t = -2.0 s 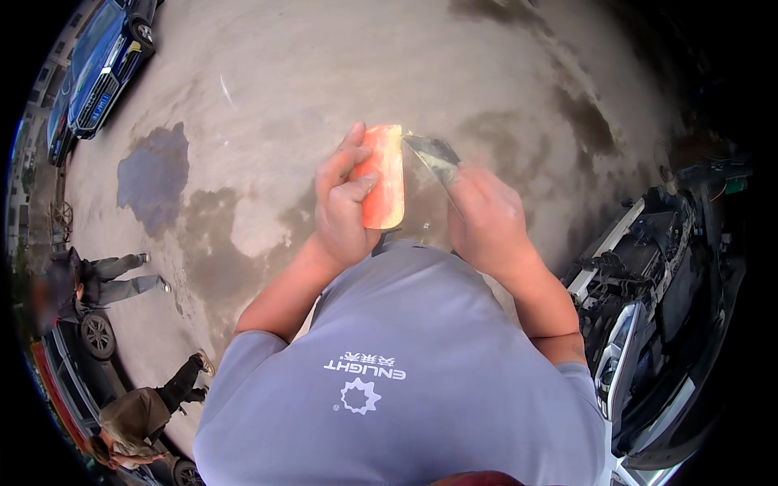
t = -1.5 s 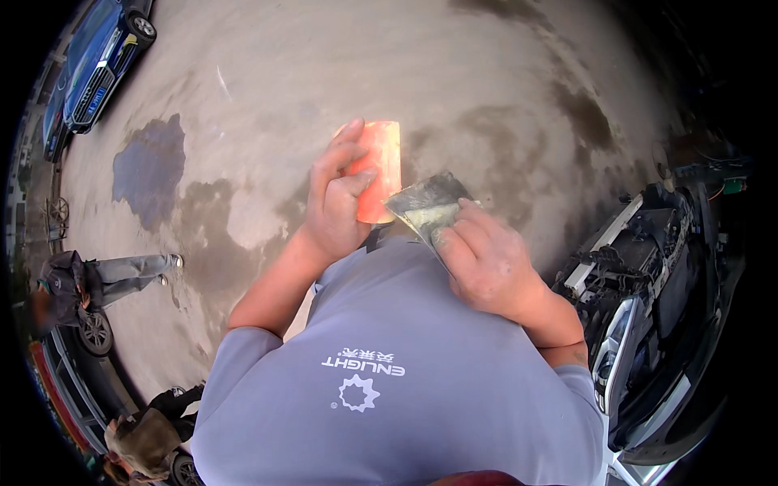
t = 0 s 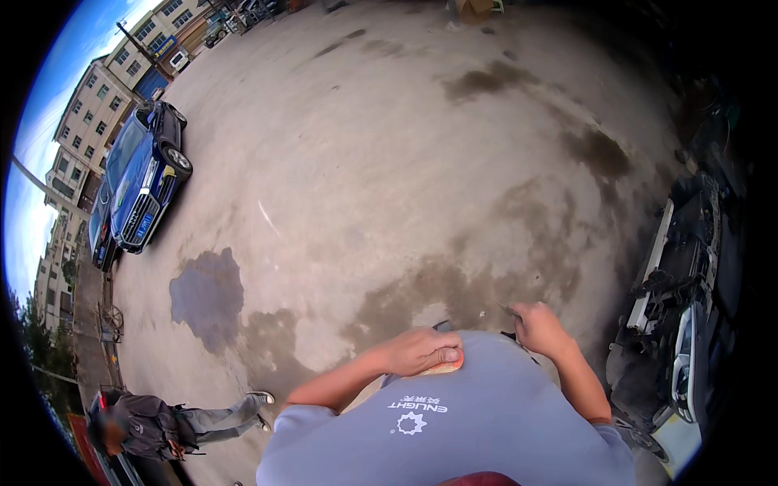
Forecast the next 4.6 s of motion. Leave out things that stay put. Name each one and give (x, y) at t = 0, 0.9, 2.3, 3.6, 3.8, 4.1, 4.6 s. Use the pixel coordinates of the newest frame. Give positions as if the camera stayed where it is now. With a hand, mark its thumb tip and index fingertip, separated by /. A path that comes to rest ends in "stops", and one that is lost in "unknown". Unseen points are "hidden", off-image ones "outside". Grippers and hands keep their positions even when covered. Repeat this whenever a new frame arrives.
orange plastic spreader: (446, 362) (476, 300) hidden (637, 70) (641, 63) (642, 54) (660, 59)
metal putty scraper: (513, 316) (512, 273) (602, 164) (640, 90) (657, 91) (680, 94) (676, 125)
left hand: (453, 354)/(452, 355) (473, 301)/(472, 298) (537, 141)/(535, 150) (635, 66)/(639, 75) (639, 57)/(641, 67) (640, 48)/(643, 59) (657, 54)/(660, 63)
right hand: (518, 321)/(514, 314) (520, 287)/(518, 276) (605, 174)/(602, 168) (645, 95)/(643, 94) (660, 92)/(657, 92) (682, 94)/(680, 95) (673, 119)/(669, 121)

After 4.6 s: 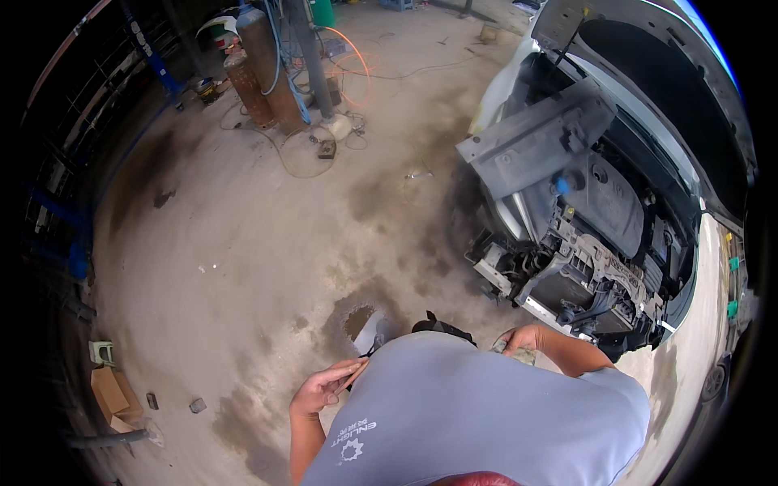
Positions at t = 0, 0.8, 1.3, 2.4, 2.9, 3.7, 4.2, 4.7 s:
orange plastic spreader: (351, 375) (351, 127) (378, 59) (416, 9) (424, 1) outside outside outside
metal putty scraper: (515, 350) (421, 122) (406, 52) hidden (461, 5) (453, 19) outside outside
left hand: (341, 394)/(360, 369) (348, 125)/(361, 132) (382, 57)/(385, 61) (415, 8)/(419, 11) outside/(427, 4) outside outside outside
right hand: (506, 358)/(493, 357) (428, 123)/(425, 124) (412, 56)/(412, 52) (438, 15)/(436, 16) (461, 3)/(460, 6) (453, 18)/(454, 19) outside outside

